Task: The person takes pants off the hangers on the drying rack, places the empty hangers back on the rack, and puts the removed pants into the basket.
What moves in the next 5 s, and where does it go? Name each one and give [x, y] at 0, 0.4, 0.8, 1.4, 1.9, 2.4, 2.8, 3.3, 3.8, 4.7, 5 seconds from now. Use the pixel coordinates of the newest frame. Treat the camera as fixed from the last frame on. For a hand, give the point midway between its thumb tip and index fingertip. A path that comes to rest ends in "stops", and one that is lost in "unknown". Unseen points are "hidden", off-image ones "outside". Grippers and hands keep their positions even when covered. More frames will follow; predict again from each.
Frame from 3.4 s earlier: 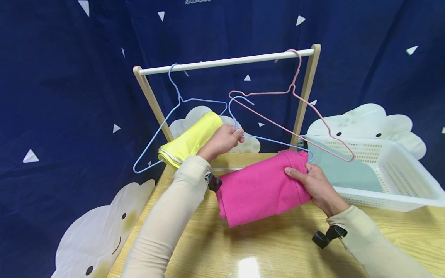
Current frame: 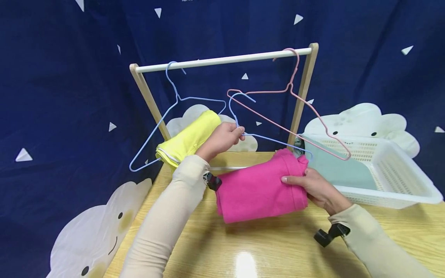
light blue wire hanger: [248, 142] [245, 142] [245, 141] [246, 142] [247, 143] [246, 143] [245, 143] [245, 144] [240, 143] [239, 143] [236, 142]
left hand: [244, 135] [242, 134] [241, 133] [243, 137] [244, 138] [244, 137] [244, 138] [243, 139] [238, 138] [236, 137] [233, 137]

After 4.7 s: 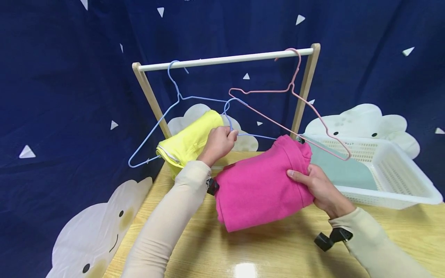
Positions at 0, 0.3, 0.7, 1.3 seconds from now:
pink folded pants: [264, 186] [264, 185] [264, 185] [275, 184]
light blue wire hanger: [240, 142] [237, 141] [235, 144] [226, 146]
left hand: [237, 136] [234, 137] [231, 139] [224, 139]
right hand: [287, 171] [288, 170] [290, 169] [300, 166]

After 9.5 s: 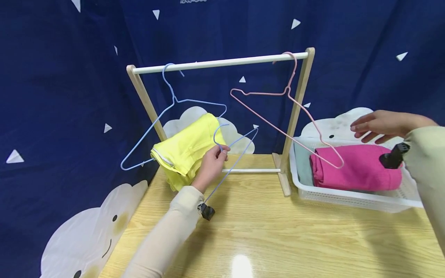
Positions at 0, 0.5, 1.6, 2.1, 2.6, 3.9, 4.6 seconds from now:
light blue wire hanger: [228, 158] [231, 166] [241, 184] [247, 184] [251, 183] [256, 140] [258, 126]
left hand: [230, 151] [233, 154] [241, 166] [246, 161] [249, 160] [252, 115] [253, 96]
right hand: [354, 129] [325, 103] [301, 77] [300, 81] [300, 83] stops

